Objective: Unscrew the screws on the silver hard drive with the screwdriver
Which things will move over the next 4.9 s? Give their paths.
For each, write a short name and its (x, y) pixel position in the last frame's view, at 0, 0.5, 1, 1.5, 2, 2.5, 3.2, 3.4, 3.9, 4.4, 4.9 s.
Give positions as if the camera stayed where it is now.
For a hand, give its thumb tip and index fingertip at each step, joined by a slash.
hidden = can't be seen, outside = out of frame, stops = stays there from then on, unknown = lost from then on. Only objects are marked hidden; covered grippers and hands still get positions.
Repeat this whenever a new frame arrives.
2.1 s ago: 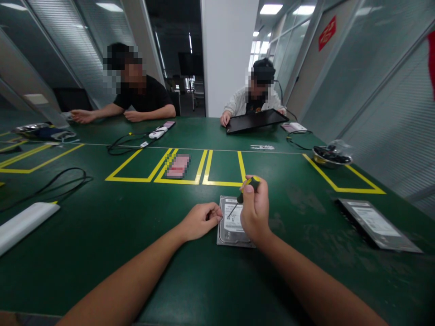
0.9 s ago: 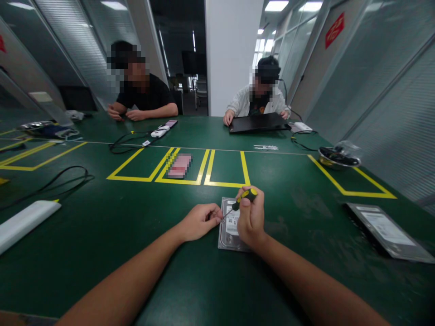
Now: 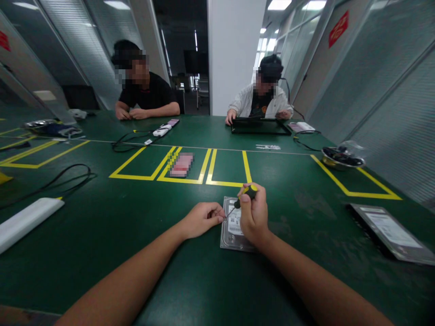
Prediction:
black and yellow screwdriver: (239, 202) (239, 202) (236, 200) (230, 199) (229, 200) (229, 202) (228, 201) stops
right hand: (244, 195)/(244, 187) (243, 196)/(243, 187) (239, 196)/(239, 185) (227, 199)/(228, 185) (227, 191)/(230, 191) (230, 195)/(229, 193) (228, 194)/(226, 188) (234, 192)/(228, 189) (230, 193)/(224, 189) (231, 190)/(226, 185) (233, 190)/(227, 185)

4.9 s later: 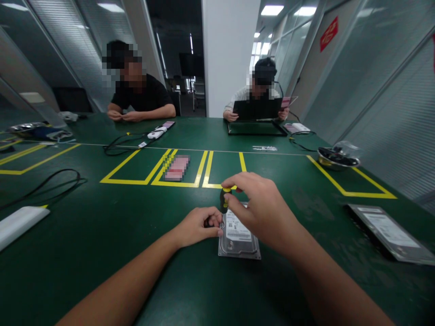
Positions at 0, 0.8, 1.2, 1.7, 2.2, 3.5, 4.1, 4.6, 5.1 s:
right hand: (230, 194)/(223, 189) (222, 196)/(220, 192) (220, 197)/(218, 191) (221, 196)/(219, 191) stops

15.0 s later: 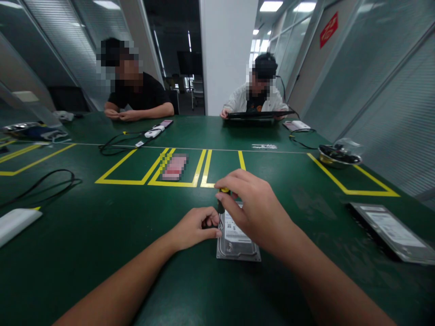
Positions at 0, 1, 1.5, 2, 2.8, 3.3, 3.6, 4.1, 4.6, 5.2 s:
right hand: (221, 193)/(214, 190) (221, 194)/(217, 191) (230, 194)/(216, 190) (223, 195)/(221, 192) (218, 199)/(217, 194) (221, 196)/(216, 189) (225, 197)/(215, 191) (229, 195)/(215, 190) (222, 196)/(215, 188) (227, 196)/(215, 189)

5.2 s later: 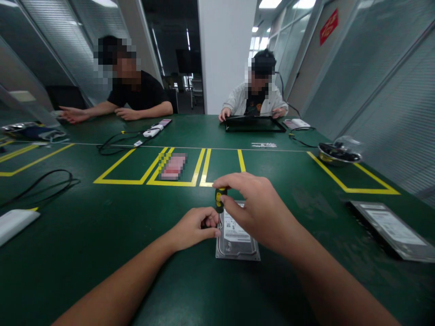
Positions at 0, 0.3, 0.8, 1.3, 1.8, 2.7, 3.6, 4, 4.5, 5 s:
black and yellow screwdriver: (220, 205) (219, 205) (221, 206) (221, 206) (221, 206) (219, 205) (266, 192) (299, 189) (302, 220) (302, 223)
right hand: (226, 195)/(214, 188) (224, 193)/(212, 190) (216, 197)/(223, 192) (214, 197)/(220, 191) (218, 195)/(218, 190) (220, 200)/(214, 191) (266, 202)/(267, 197) (292, 197)/(306, 192) (300, 229)/(310, 232) (359, 225)/(337, 213)

